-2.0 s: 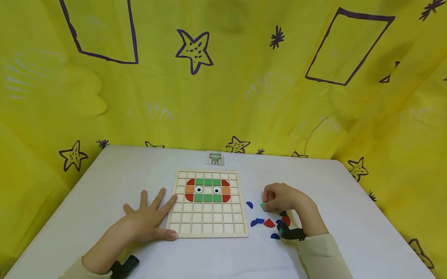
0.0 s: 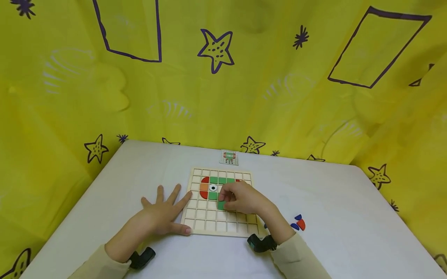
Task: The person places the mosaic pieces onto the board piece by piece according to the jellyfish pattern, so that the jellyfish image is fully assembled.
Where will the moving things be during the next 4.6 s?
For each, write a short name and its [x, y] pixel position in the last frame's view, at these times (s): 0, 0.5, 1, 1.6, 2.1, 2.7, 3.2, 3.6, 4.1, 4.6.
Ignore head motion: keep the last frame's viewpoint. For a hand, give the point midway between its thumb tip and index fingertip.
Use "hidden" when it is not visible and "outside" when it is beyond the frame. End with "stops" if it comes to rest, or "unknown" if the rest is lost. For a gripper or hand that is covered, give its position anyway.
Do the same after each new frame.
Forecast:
red quarter-circle tile: [302, 225] [302, 225] [302, 225] [302, 225] [301, 225] [285, 214] [269, 202] [269, 199] [265, 199] [250, 190]
blue semicircle tile: [298, 217] [298, 217] [298, 217] [298, 217] [298, 217] [285, 208] hidden hidden hidden hidden
blue semicircle tile: [295, 226] [295, 226] [295, 226] [295, 226] [295, 226] [281, 222] stops
right hand: [226, 205] [225, 205] [238, 195] [271, 197] [300, 224] [286, 216] [275, 206] [272, 202] [269, 201] [253, 189]

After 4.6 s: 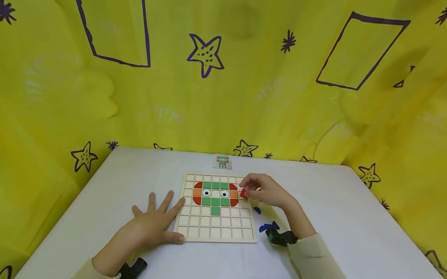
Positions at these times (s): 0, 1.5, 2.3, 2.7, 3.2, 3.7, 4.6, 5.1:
red quarter-circle tile: [244, 194] [225, 210] stops
right hand: [246, 192] [228, 211] [227, 210] [226, 212] [229, 208] [256, 190] [278, 234] [273, 232]

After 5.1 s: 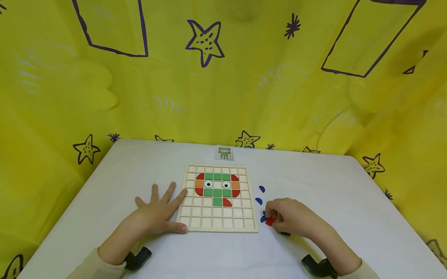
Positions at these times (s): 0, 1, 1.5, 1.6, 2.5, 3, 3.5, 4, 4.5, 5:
red quarter-circle tile: [270, 222] [250, 210] [222, 182] [218, 174] [208, 198] [207, 202] stops
right hand: [275, 224] [249, 216] [223, 183] [219, 178] [210, 201] [209, 204] [210, 204] [210, 205] [220, 196] [262, 186]

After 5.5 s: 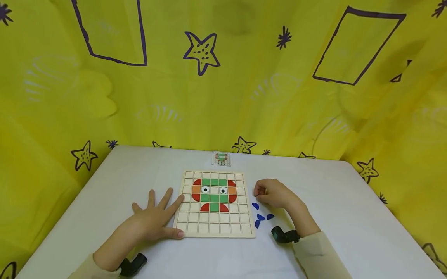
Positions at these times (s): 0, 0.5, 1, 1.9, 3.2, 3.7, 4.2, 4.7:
blue semicircle tile: [256, 195] [252, 195] [254, 197] [223, 212] [225, 216] stops
right hand: [261, 198] [254, 195] [256, 198] [226, 216] [250, 201] [259, 204] [259, 206] [255, 202]

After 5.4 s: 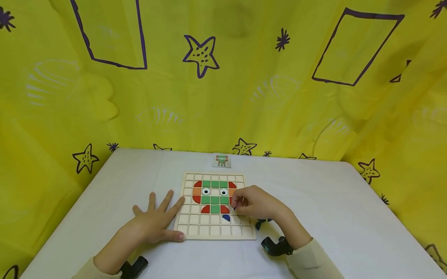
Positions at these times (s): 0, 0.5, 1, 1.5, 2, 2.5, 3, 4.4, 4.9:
blue semicircle tile: [235, 208] hidden hidden hidden [228, 229] stops
blue semicircle tile: [262, 219] [262, 219] [262, 219] [262, 219] [262, 219] [262, 219] [260, 218] [258, 204] [241, 204]
right hand: [237, 211] [232, 221] [229, 225] [229, 227] [231, 226] [251, 204] [262, 222] [261, 207] [244, 206]

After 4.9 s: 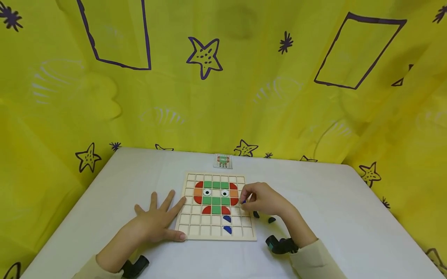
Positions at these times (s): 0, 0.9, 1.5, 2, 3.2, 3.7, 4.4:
blue semicircle tile: [242, 205] [219, 204] [213, 216] [213, 217] [213, 220] stops
right hand: [245, 206] [220, 208] [216, 218] [218, 219] [260, 213] stops

